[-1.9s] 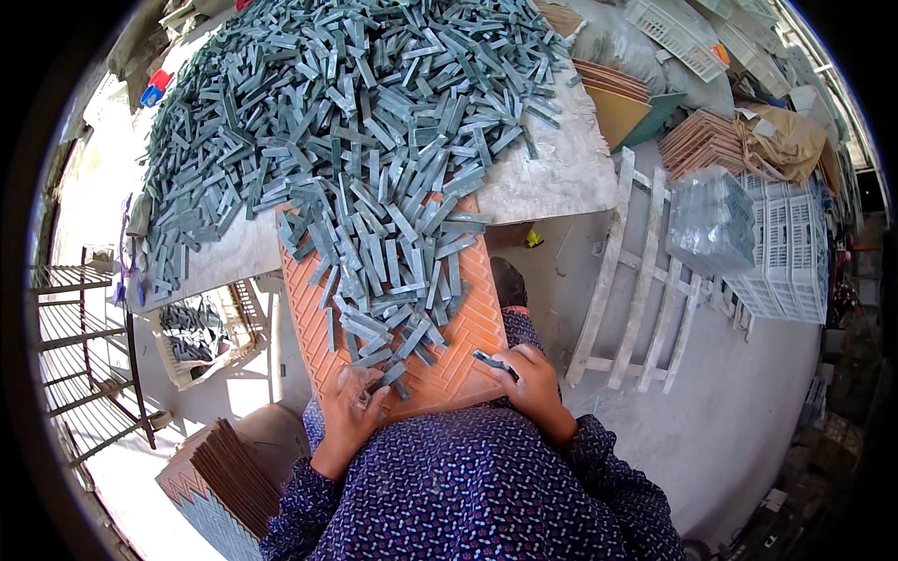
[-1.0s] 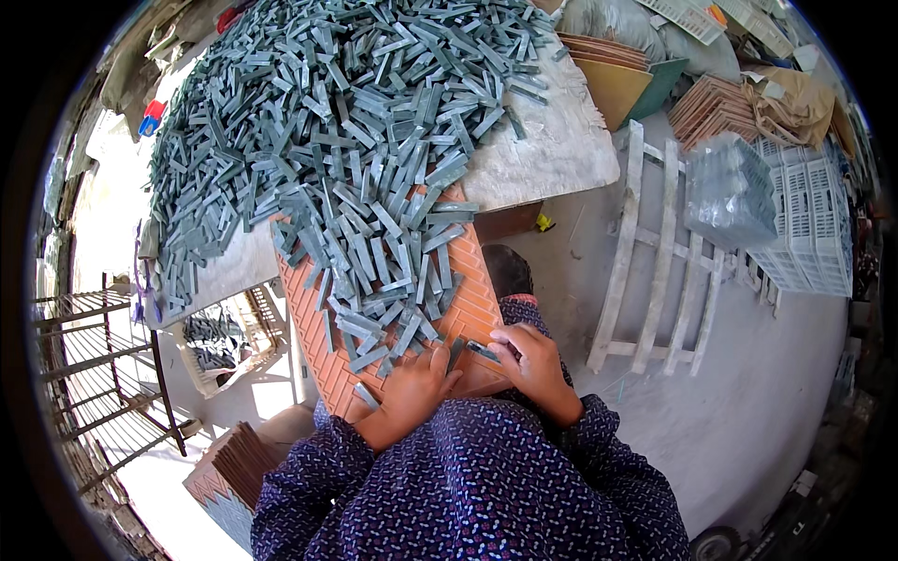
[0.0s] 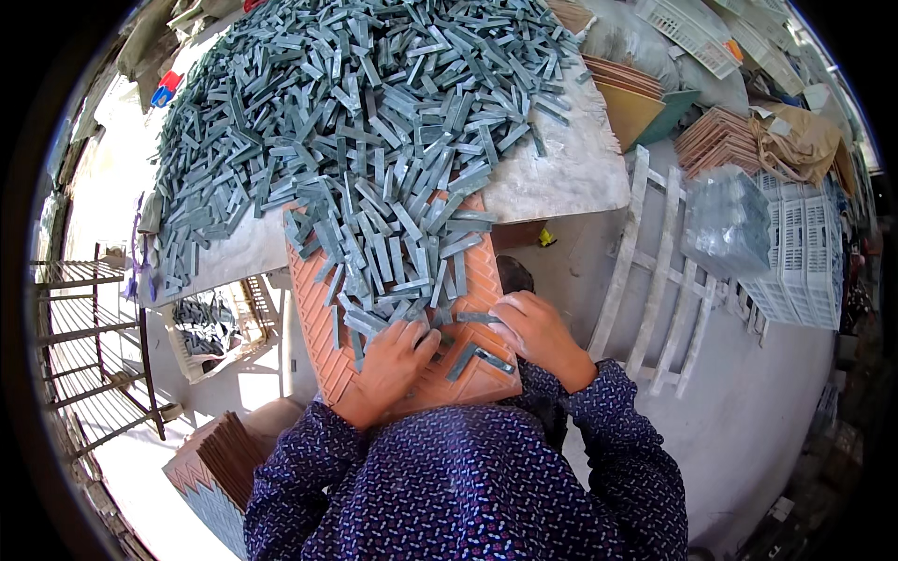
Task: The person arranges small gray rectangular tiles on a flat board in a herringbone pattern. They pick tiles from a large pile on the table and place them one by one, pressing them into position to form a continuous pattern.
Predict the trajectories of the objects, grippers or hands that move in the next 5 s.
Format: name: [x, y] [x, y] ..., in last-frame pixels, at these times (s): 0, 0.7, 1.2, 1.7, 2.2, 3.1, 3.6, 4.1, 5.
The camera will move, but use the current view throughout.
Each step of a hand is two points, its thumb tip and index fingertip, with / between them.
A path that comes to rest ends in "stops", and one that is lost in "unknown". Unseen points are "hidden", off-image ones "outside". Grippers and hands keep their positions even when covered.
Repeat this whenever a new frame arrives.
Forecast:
gray rectangular tile: [477, 318] [488, 344] stops
gray rectangular tile: hidden hidden hidden [466, 341] [493, 336] stops
gray rectangular tile: hidden hidden hidden [420, 346] [445, 352] [460, 350] stops
left hand: [424, 354]/[439, 332] [441, 350]/[449, 330] [427, 364]/[440, 345] [404, 347]/[405, 338] [433, 372]/[430, 356] [435, 375]/[449, 343] [421, 374]/[425, 348] [440, 335]/[431, 316] [443, 333]/[433, 315]
right hand: [497, 325]/[495, 311] [496, 355]/[498, 341] [473, 354]/[475, 345] [480, 353]/[480, 331] [504, 348]/[508, 333] [478, 324]/[487, 312] [493, 327]/[494, 308] [507, 333]/[509, 322] [469, 287]/[477, 266]

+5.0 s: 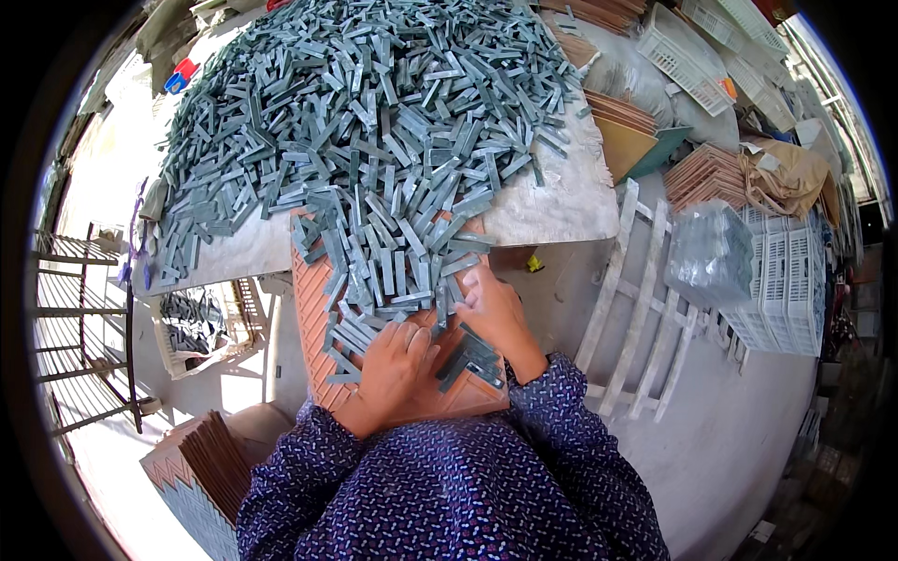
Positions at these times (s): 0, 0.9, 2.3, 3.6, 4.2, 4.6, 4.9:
gray rectangular tile: [455, 290] [471, 322] [476, 333] stops
gray rectangular tile: [442, 307] [442, 307] [462, 295] [474, 309] stops
gray rectangular tile: [460, 264] [460, 264] [460, 264] [460, 264] [460, 277] [465, 280] [478, 307]
left hand: [436, 347]/[428, 329] [428, 360]/[424, 340] [424, 378]/[433, 358] [445, 340]/[434, 324] [430, 338]/[435, 318] [436, 340]/[434, 320] [438, 337]/[439, 316]
right hand: [463, 305]/[471, 286] [486, 330]/[487, 325] [471, 308]/[473, 289] [482, 320]/[483, 304] [471, 287]/[469, 268] [469, 287]/[471, 272] [484, 317]/[483, 300]

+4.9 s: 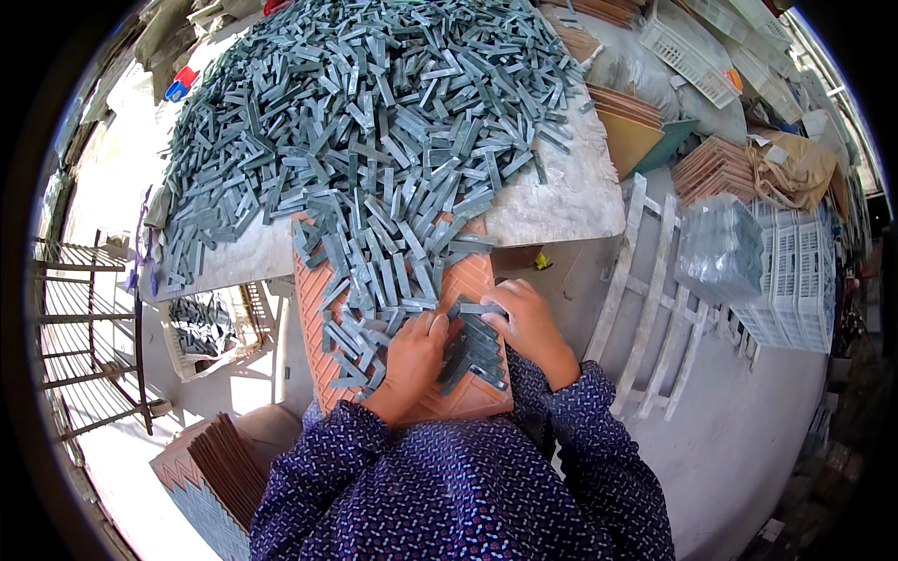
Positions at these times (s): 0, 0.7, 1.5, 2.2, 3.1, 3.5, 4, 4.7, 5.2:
left hand: [442, 338]/[442, 317] [431, 366]/[432, 342] [432, 350]/[433, 340] [432, 353]/[428, 348] [443, 367]/[445, 356] [442, 366]/[444, 356] [439, 370]/[444, 352] [447, 312]/[441, 269] [391, 308]/[387, 293]
right hand: [488, 318]/[487, 301] [460, 330]/[452, 322] [453, 325]/[456, 320] [463, 305]/[464, 298] [483, 332]/[497, 317] [487, 338]/[503, 326] [487, 343]/[504, 331] [486, 271]/[492, 248] [485, 314]/[486, 296]

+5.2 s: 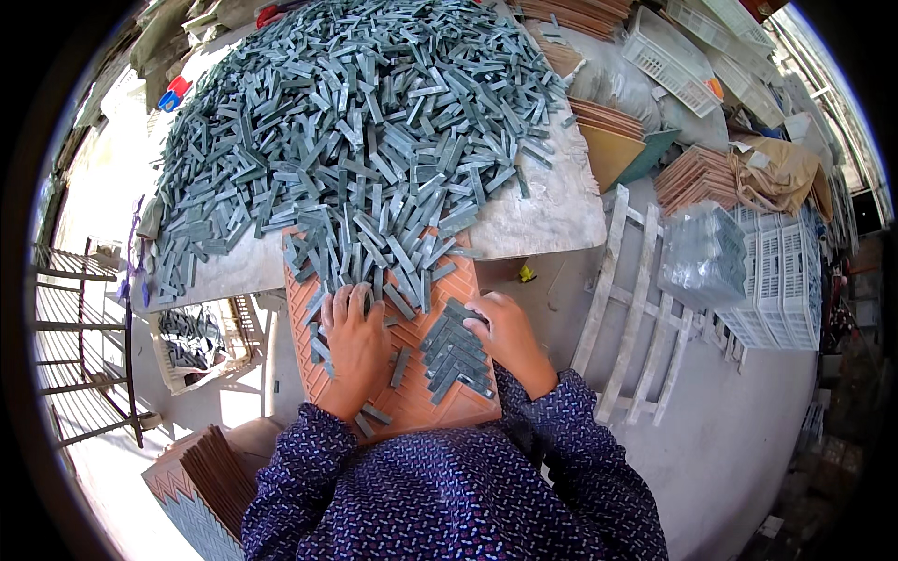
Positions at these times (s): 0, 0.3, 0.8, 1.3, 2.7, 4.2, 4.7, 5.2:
gray rectangular tile: hidden hidden hidden hidden [463, 251] [463, 251] [463, 252] [490, 280]
left hand: [380, 320]/[376, 305] [441, 314]/[430, 292] [408, 346]/[410, 328] [410, 345]/[412, 328] [406, 357]/[408, 345] [420, 314]/[419, 304] [431, 272]/[422, 262] [417, 324]/[421, 307]
right hand: [472, 325]/[472, 307] [470, 314]/[468, 299] [430, 266]/[436, 238] [420, 294]/[424, 271] [460, 300]/[457, 289] [473, 294]/[469, 281] [476, 256]/[475, 241] [497, 287]/[501, 278]

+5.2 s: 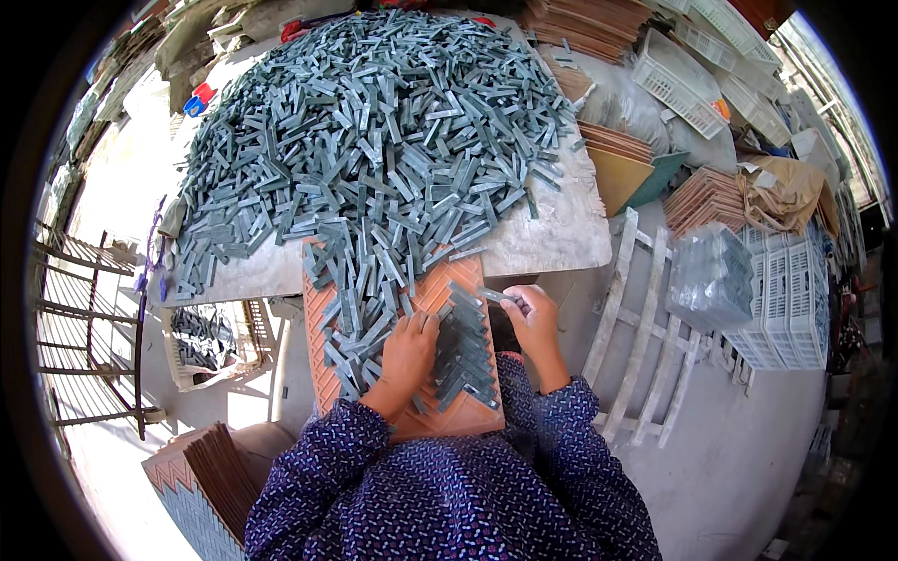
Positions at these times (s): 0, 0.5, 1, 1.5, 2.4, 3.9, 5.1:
gray rectangular tile: [498, 296] [478, 300] [462, 291] [464, 294] [465, 297] [465, 297] hidden
left hand: [426, 335]/[431, 320] [431, 331]/[435, 318] [415, 336]/[418, 327] [419, 330]/[423, 318] [411, 326]/[411, 319] [414, 304]/[413, 295] [426, 277]/[426, 264]
right hand: [504, 303]/[509, 294] [493, 305]/[496, 297] [450, 296]/[447, 291] [454, 280]/[451, 276] [449, 276]/[442, 272] [484, 282]/[482, 278] [478, 249]/[476, 232]

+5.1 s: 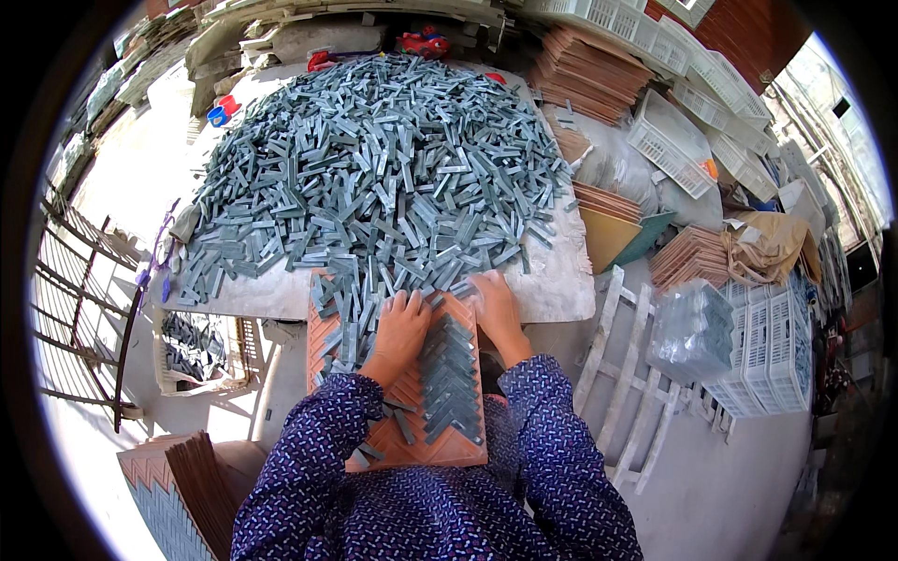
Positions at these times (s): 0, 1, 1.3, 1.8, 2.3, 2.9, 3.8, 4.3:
left hand: [422, 320]/[422, 308] [410, 353]/[415, 357] [405, 355]/[409, 360] [405, 356]/[410, 360] [415, 354]/[422, 356] [386, 351]/[394, 346] [337, 364]/[343, 360] [349, 419]/[331, 379]
right hand: [472, 298]/[471, 283] [461, 318]/[462, 308] [462, 318]/[461, 309] [470, 321]/[465, 309] [440, 343]/[434, 328] [444, 310]/[445, 297] [435, 331]/[439, 317] [395, 375]/[398, 341]

